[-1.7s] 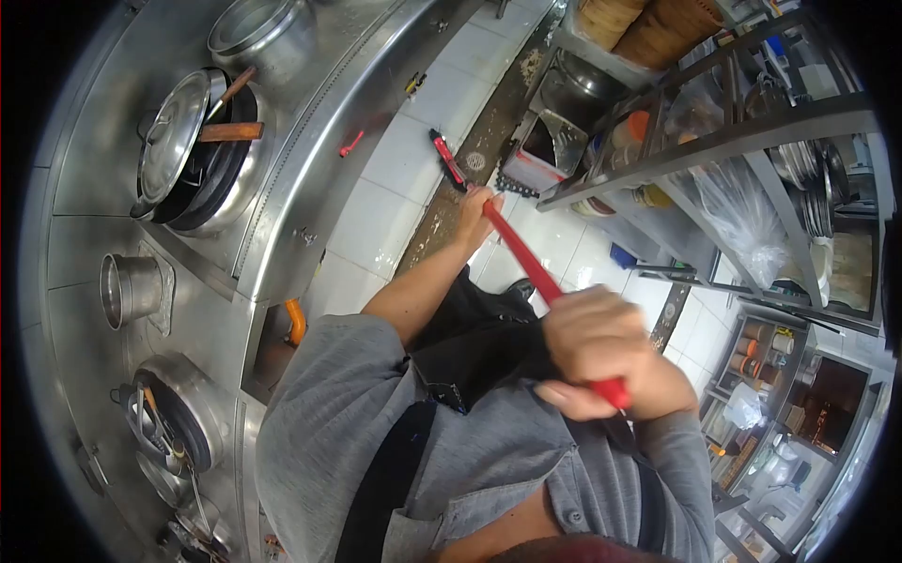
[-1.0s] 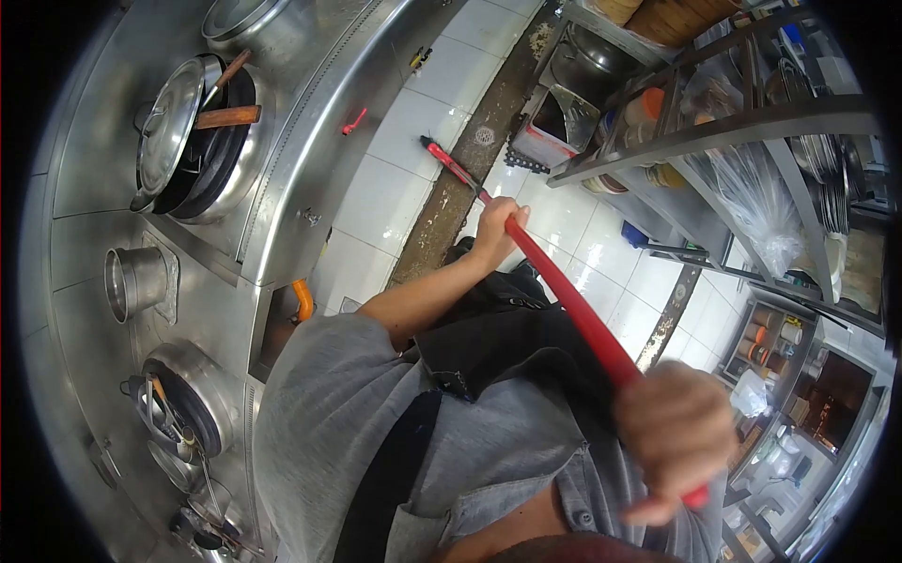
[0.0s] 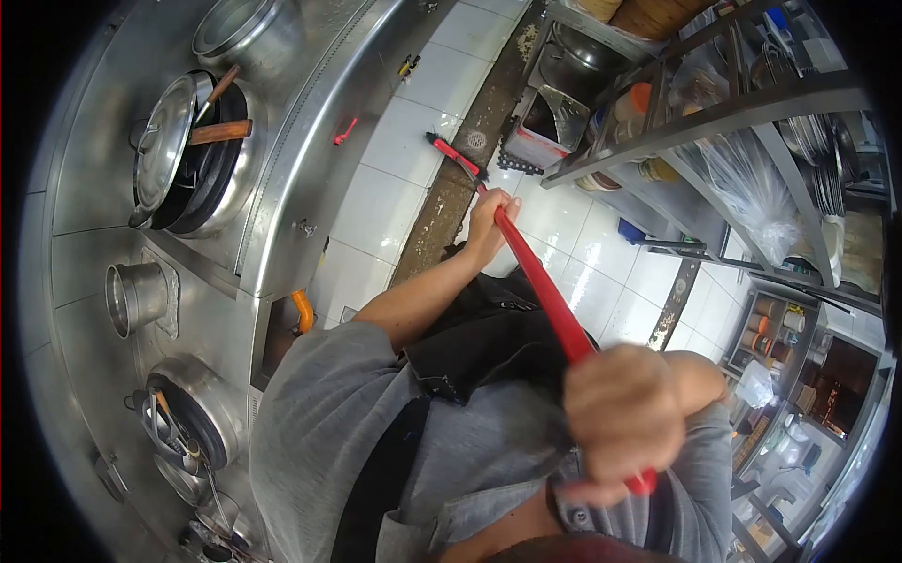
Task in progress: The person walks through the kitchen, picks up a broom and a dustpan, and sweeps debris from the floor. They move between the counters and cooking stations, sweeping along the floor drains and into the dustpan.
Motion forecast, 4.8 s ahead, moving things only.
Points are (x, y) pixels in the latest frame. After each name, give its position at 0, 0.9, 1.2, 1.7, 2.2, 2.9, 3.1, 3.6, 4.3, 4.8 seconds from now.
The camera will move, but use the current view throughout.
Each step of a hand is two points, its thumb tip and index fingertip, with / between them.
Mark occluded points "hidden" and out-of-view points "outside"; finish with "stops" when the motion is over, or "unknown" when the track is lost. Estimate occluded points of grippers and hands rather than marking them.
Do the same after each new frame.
red-handled broom: (514, 239) (486, 251) (496, 215) (518, 226) (518, 207) (523, 248) (509, 226) (522, 195) (529, 206) (530, 206)
left hand: (514, 199)/(501, 207) (469, 267)/(462, 270) (498, 211)/(488, 220) (527, 213)/(509, 222) (511, 199)/(498, 209) (521, 237)/(500, 242) (511, 208)/(495, 216) (525, 171)/(511, 180) (524, 183)/(510, 190) (522, 182)/(510, 186)
right hand: (560, 470)/(614, 437) (647, 161)/(650, 184) (709, 194)/(712, 221) (820, 410)/(802, 402) (730, 241)/(725, 258) (731, 446)/(738, 410) (628, 411)/(668, 384) (642, 434)/(677, 409) (660, 425)/(689, 401) (630, 413)/(665, 403)

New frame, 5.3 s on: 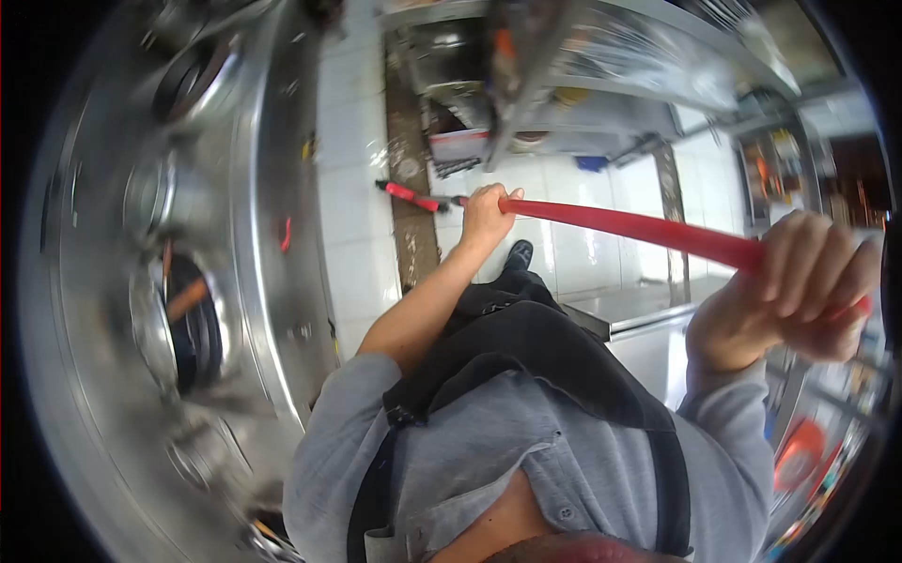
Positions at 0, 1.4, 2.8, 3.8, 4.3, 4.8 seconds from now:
red-handled broom: (537, 210) (797, 213) (777, 238) (382, 90) (361, 100) (388, 82)
blue long-handled dustpan: (592, 163) (621, 160) (602, 198) (349, 237) (390, 199) (394, 187)
left hand: (522, 198)/(503, 209) (639, 152)/(626, 141) (625, 184)/(623, 179) (354, 224)/(346, 221) (373, 203)/(365, 202) (377, 188)/(366, 190)
right hand: (838, 339)/(834, 311) (817, 236)/(814, 249) (788, 254)/(779, 262) outside/(543, 20) (428, 6)/(440, 35) outside/(472, 10)

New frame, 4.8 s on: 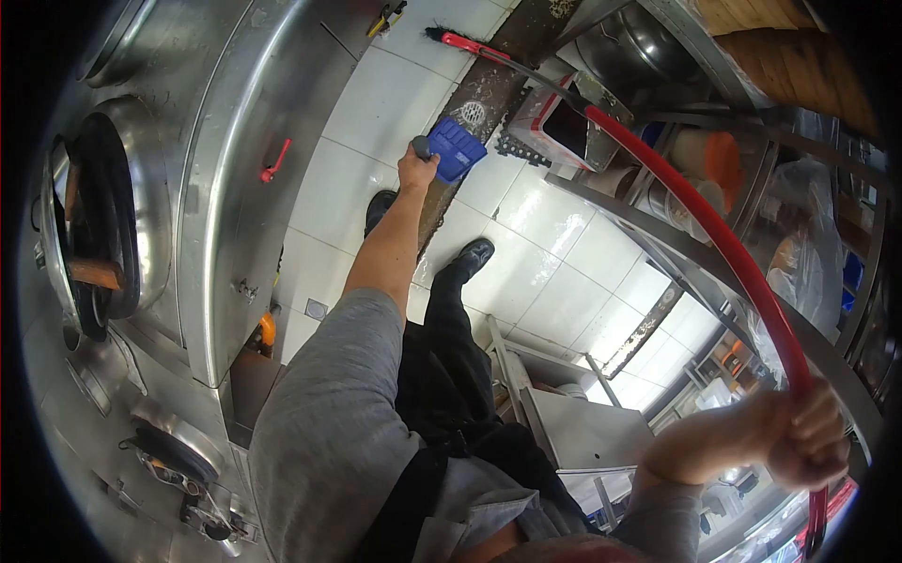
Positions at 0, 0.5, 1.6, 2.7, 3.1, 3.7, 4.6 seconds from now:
red-handled broom: (641, 151) (612, 222) (521, 183) (626, 164) (618, 193) (658, 272) (593, 189)
blue long-handled dustpan: (451, 148) (445, 156) (433, 156) (402, 189) (399, 198) (416, 223) (427, 181)
left hand: (438, 157)/(422, 145) (433, 152)/(415, 141) (422, 156)/(406, 147) (388, 215)/(379, 204) (389, 217)/(381, 207) (384, 251)/(378, 241) (415, 194)/(398, 186)

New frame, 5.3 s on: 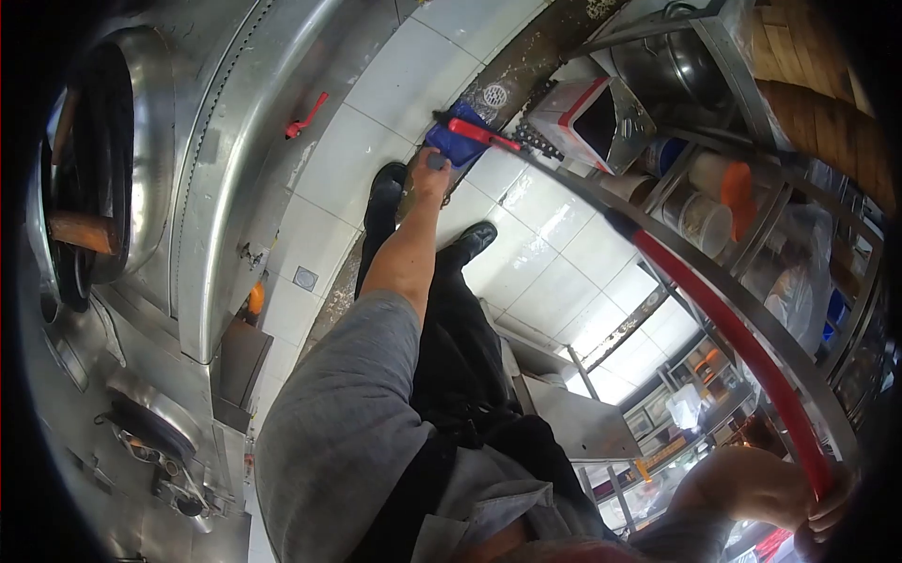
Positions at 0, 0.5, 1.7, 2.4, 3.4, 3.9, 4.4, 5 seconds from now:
red-handled broom: (667, 262) (664, 162) (634, 254) (638, 256) (651, 456) (692, 467) (762, 441) hidden
blue long-handled dustpan: (454, 141) (450, 151) (437, 195) (413, 188) (462, 194) (514, 217) (531, 194) outside
left hand: (447, 162)/(435, 152) (431, 174)/(424, 162) (428, 204)/(418, 191) (395, 211)/(384, 203) (396, 213)/(389, 199) (376, 251)/(362, 227) (383, 205)/(357, 177) outside

